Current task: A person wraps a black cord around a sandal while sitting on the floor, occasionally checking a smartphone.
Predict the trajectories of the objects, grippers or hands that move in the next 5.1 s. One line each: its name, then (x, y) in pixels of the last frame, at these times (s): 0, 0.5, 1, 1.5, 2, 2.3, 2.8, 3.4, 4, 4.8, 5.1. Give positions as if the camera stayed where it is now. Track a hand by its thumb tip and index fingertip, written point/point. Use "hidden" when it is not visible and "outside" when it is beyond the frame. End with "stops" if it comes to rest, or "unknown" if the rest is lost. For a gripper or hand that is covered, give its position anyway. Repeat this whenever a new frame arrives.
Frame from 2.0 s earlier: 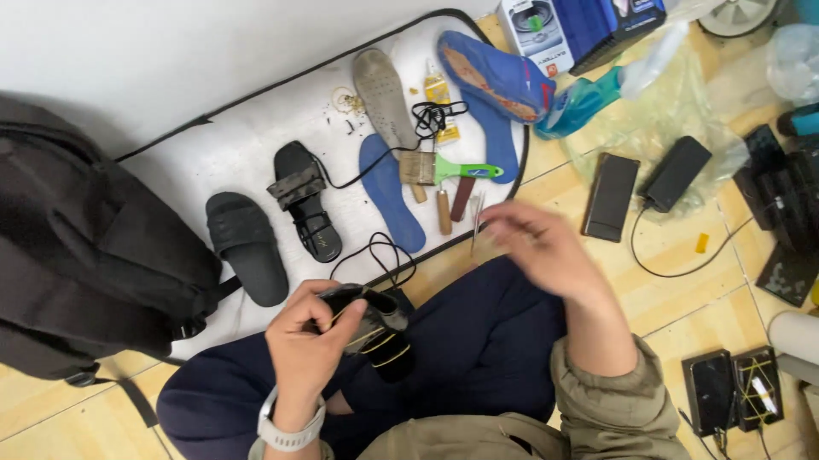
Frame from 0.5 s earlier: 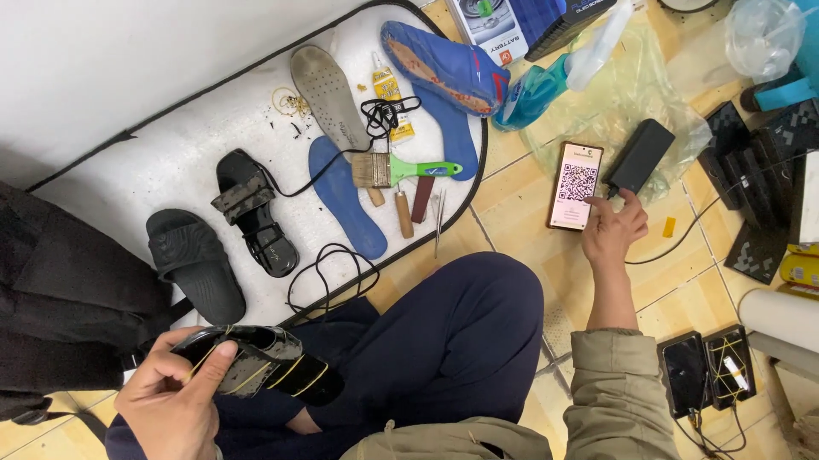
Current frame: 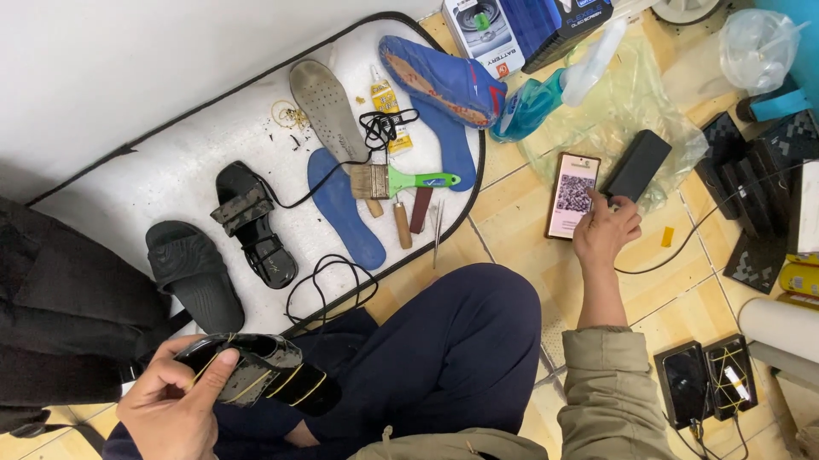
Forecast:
right hand: (594, 219)/(588, 193) (584, 227)/(569, 198) (585, 236)/(568, 214) (588, 226)/(568, 195) (587, 239)/(568, 213) (588, 230)/(574, 203) (620, 237)/(609, 216) (608, 245)/(590, 226) (611, 250)/(590, 233) (605, 252)/(590, 233) (600, 252)/(586, 235)

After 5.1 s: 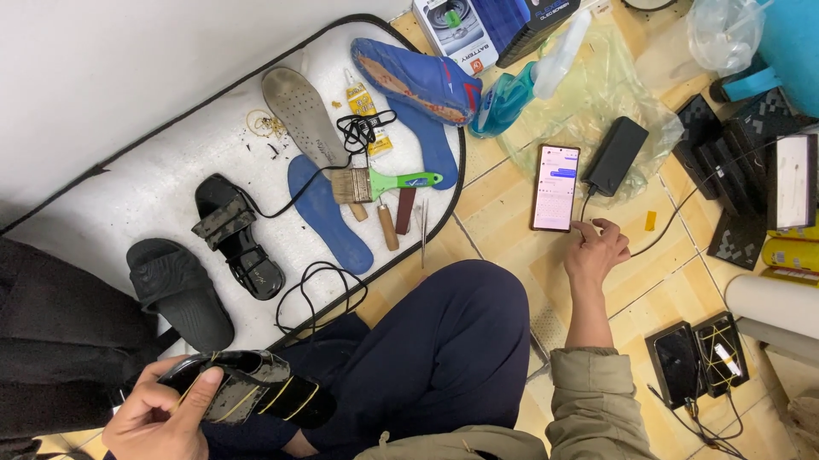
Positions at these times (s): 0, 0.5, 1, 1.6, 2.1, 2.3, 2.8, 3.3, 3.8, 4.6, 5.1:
black sandal with yellow rubber bands: (253, 387) (257, 388) (280, 383) (281, 381) (284, 388) (284, 389) (286, 390) (293, 371) (291, 385) (283, 392) (280, 394)
left hand: (215, 364)/(185, 420) (222, 363)/(194, 416) (246, 354)/(214, 405) (265, 351)/(225, 396) (270, 355)/(231, 401) (272, 355)/(232, 401) (272, 357)/(231, 401) (272, 344)/(232, 385) (282, 338)/(248, 373) (277, 349)/(242, 376) (269, 348)/(240, 383)
right hand: (586, 241)/(572, 225) (569, 250)/(544, 230) (224, 328)/(185, 339) (248, 342)/(217, 344) (249, 348)/(219, 348) (250, 348)/(221, 349) (253, 346)/(221, 350) (259, 318)/(235, 309) (279, 334)/(247, 319) (260, 345)/(228, 328) (262, 342)/(261, 344)

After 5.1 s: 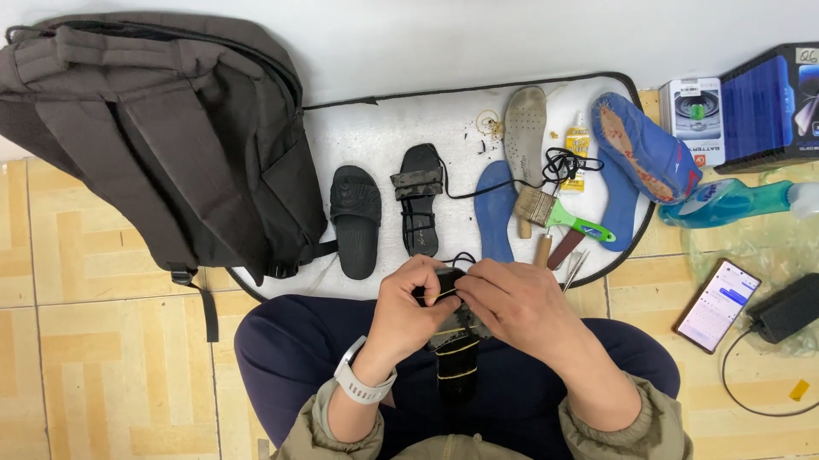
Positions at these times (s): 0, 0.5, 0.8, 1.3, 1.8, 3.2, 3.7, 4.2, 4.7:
black sandal with yellow rubber bands: (454, 336) (448, 338) (444, 344) (450, 334) (463, 323) (431, 349) (431, 353) (431, 358) (421, 368)
metal tweezers: (575, 268) (575, 268) (575, 268) (575, 268) (580, 290) (485, 313) (486, 317) (481, 322) (471, 325)
left hand: (454, 296)/(426, 309) (449, 299)/(422, 314) (452, 294)/(425, 313) (446, 286)/(418, 318) (467, 296)/(432, 325) (447, 314)/(407, 340) (448, 316)/(407, 341) (445, 324)/(403, 346) (443, 328)/(404, 345)
right hand: (464, 287)/(462, 288) (455, 294)/(457, 289) (454, 295)/(456, 291) (513, 269)/(511, 253) (580, 277)/(588, 291) (488, 300)/(498, 332) (488, 306)/(517, 337) (484, 310)/(515, 342) (474, 315)/(493, 340)

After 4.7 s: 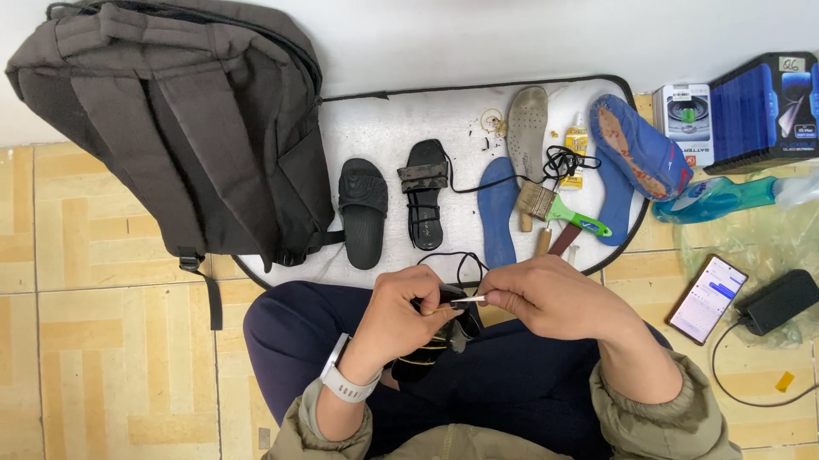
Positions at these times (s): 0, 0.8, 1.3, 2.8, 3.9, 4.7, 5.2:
metal tweezers: (481, 299) (498, 291) (484, 288) (495, 295) (487, 281) (483, 304) (480, 305)
right hand: (483, 290)/(500, 315) (505, 285)/(506, 309) (492, 293)/(486, 286) (506, 300)/(493, 296) (502, 296)/(483, 273) (496, 306)/(484, 290) (498, 317)/(480, 281)

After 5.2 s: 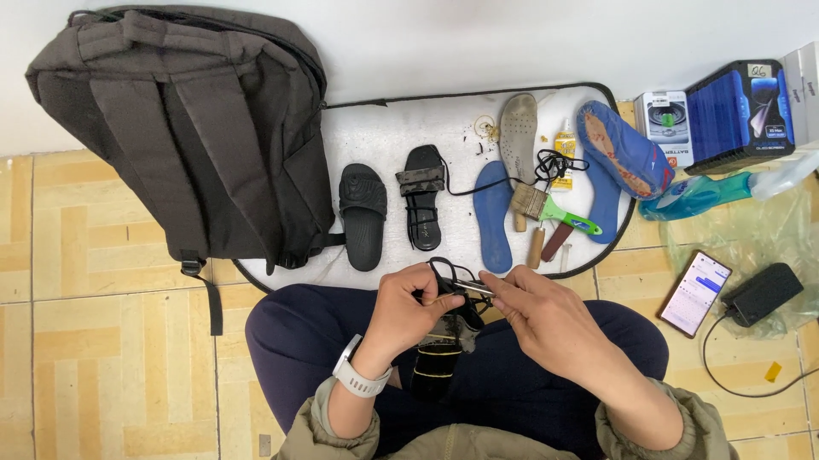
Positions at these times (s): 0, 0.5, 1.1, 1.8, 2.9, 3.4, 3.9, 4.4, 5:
black sandal with yellow rubber bands: (442, 339) (440, 349) (448, 344) (442, 348) (446, 348) (445, 349) (443, 349) (444, 351) (448, 365)
metal tweezers: (484, 289) (499, 246) (495, 296) (502, 256) (509, 290) (489, 296) (494, 295) (485, 293) (581, 61)
long black sandal cord: (453, 271) (468, 261) (455, 254) (468, 244) (439, 270) (439, 272) (441, 267) (444, 269) (512, 171)
left hand: (464, 297)/(418, 306) (466, 308)/(430, 316) (466, 302)/(429, 313) (463, 303)/(426, 313) (463, 302)/(426, 315) (464, 304)/(427, 315) (464, 304)/(425, 315) (467, 306)/(426, 316) (475, 328)/(428, 329)
right hand: (499, 305)/(481, 272) (537, 264)/(508, 246) (508, 295)/(493, 288) (524, 265)/(510, 261) (526, 283)/(511, 289) (497, 294)/(482, 294) (508, 293)/(489, 289) (497, 293)/(487, 292) (637, 85)/(614, 80)

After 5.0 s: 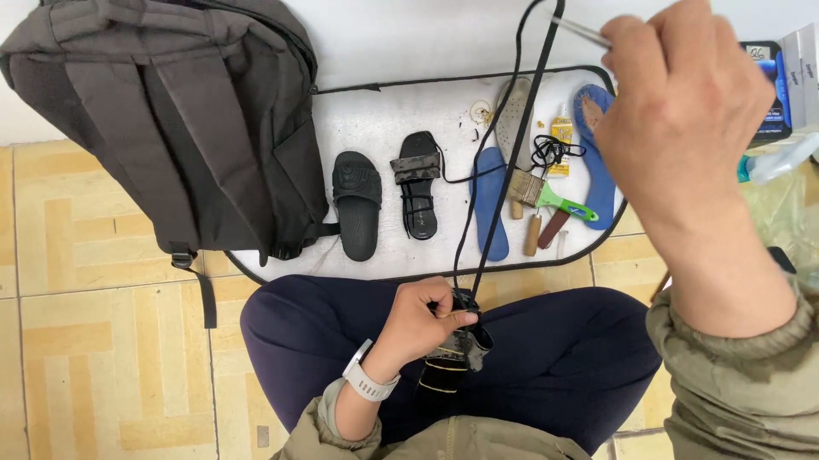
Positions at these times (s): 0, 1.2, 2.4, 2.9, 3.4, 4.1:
metal tweezers: (589, 34) (498, 288) (501, 270) (637, 19) (546, 152) (474, 258)
long black sandal cord: (514, 153) (450, 265) (466, 259) (533, 157) (499, 168) (465, 226)
left hand: (476, 315)/(429, 317) (469, 298)/(429, 307) (474, 303)/(429, 307) (475, 315)/(429, 315) (470, 309)/(431, 317) (474, 302)/(436, 311)
right hand: (646, 60)/(623, 55) (514, 283)/(487, 289) (523, 274)/(511, 273) (658, 38)/(652, 26) (601, 69)/(603, 66) (454, 272)/(456, 285)

